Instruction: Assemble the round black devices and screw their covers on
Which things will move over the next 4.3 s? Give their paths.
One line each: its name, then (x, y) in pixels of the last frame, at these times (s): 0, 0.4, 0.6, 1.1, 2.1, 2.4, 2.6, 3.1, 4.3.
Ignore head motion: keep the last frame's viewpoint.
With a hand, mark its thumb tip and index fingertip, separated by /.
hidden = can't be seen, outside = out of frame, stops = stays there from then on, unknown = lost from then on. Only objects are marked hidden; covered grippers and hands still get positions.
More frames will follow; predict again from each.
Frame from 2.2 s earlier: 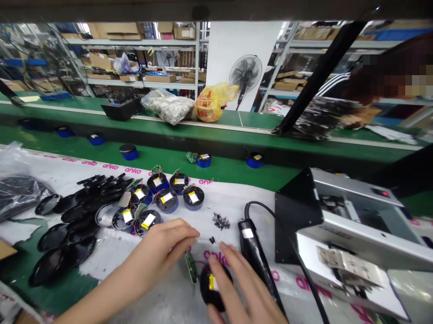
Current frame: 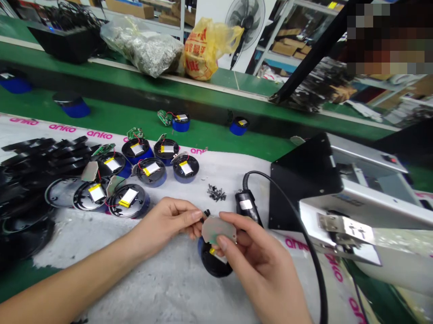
round blue-black housing with battery and circuit board: (216, 254) (216, 252) (216, 253) (215, 253) (217, 247) (218, 249) (217, 248) (221, 248) (218, 242)
left hand: (209, 214)/(204, 228) (208, 215)/(205, 229) (209, 217)/(207, 231) (219, 297)/(232, 222) (212, 268)/(226, 238) (208, 264)/(233, 244) (212, 266)/(231, 260) (219, 229)/(224, 221) (219, 239)/(225, 225)
right hand: (220, 238)/(215, 218) (220, 240)/(220, 221) (216, 244)/(216, 223) (233, 249)/(223, 225) (227, 270)/(229, 240) (225, 271)/(226, 247) (223, 272)/(224, 249) (231, 264)/(234, 237) (225, 258)/(218, 240)

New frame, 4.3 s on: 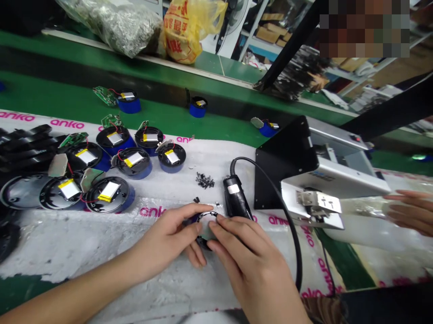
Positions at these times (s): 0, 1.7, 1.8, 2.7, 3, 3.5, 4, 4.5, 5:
black electric screwdriver: (237, 199) (237, 199) (237, 199) (237, 199) (237, 199) (237, 199) (237, 199) (237, 199) (240, 213)
round blue-black housing with battery and circuit board: (208, 227) hidden (204, 233) (209, 235) (209, 236) (207, 238) (203, 236) (200, 233) (207, 233)
round black cover: hidden outside (61, 207) (257, 259) (240, 251) (228, 250) (209, 237) (206, 235) (212, 235)
right hand: (215, 240)/(207, 225) (12, 174)/outside (110, 182)/(38, 163) (248, 272)/(257, 230) (232, 267)/(245, 231) (224, 263)/(222, 233) (212, 256)/(202, 218) (210, 250)/(201, 217) (239, 232)/(247, 205)

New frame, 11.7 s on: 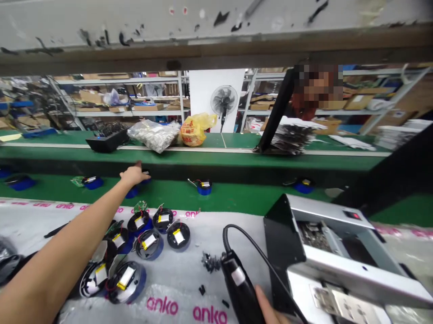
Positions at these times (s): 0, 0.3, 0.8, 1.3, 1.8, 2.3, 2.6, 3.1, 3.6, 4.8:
round blue-black housing with battery and circuit board: (143, 177) (159, 192) outside outside outside outside outside outside outside outside
left hand: (162, 175)/(157, 168) (165, 202)/(160, 172) outside/(205, 315) (234, 303)/(234, 323) (223, 306)/(220, 307) (219, 306)/(218, 310) (211, 306)/(219, 311) (209, 288)/(211, 292) (207, 289)/(210, 288) (207, 310)/(211, 303)

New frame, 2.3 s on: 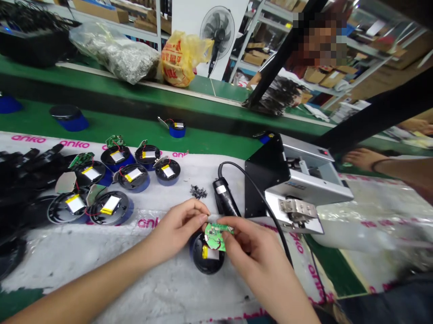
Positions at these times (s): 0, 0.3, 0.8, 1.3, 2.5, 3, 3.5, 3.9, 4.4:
round blue-black housing with battery and circuit board: (208, 251) (209, 246) (207, 238) (206, 235) (209, 235) (210, 236) (209, 237) (211, 236) (208, 229)
left hand: (212, 216)/(209, 219) (203, 217)/(210, 219) (203, 205)/(203, 209) (203, 204)/(203, 205) (201, 220)/(207, 213) (204, 218)/(209, 210) (200, 218)/(216, 214) (206, 250)/(213, 192) (209, 245)/(216, 214)
right hand: (222, 231)/(211, 228) (225, 227)/(217, 222) (224, 233)/(223, 233) (210, 236)/(206, 212) (208, 238)/(209, 217) (208, 236)/(212, 216) (207, 235)/(210, 216) (224, 240)/(221, 214) (220, 251)/(224, 229)

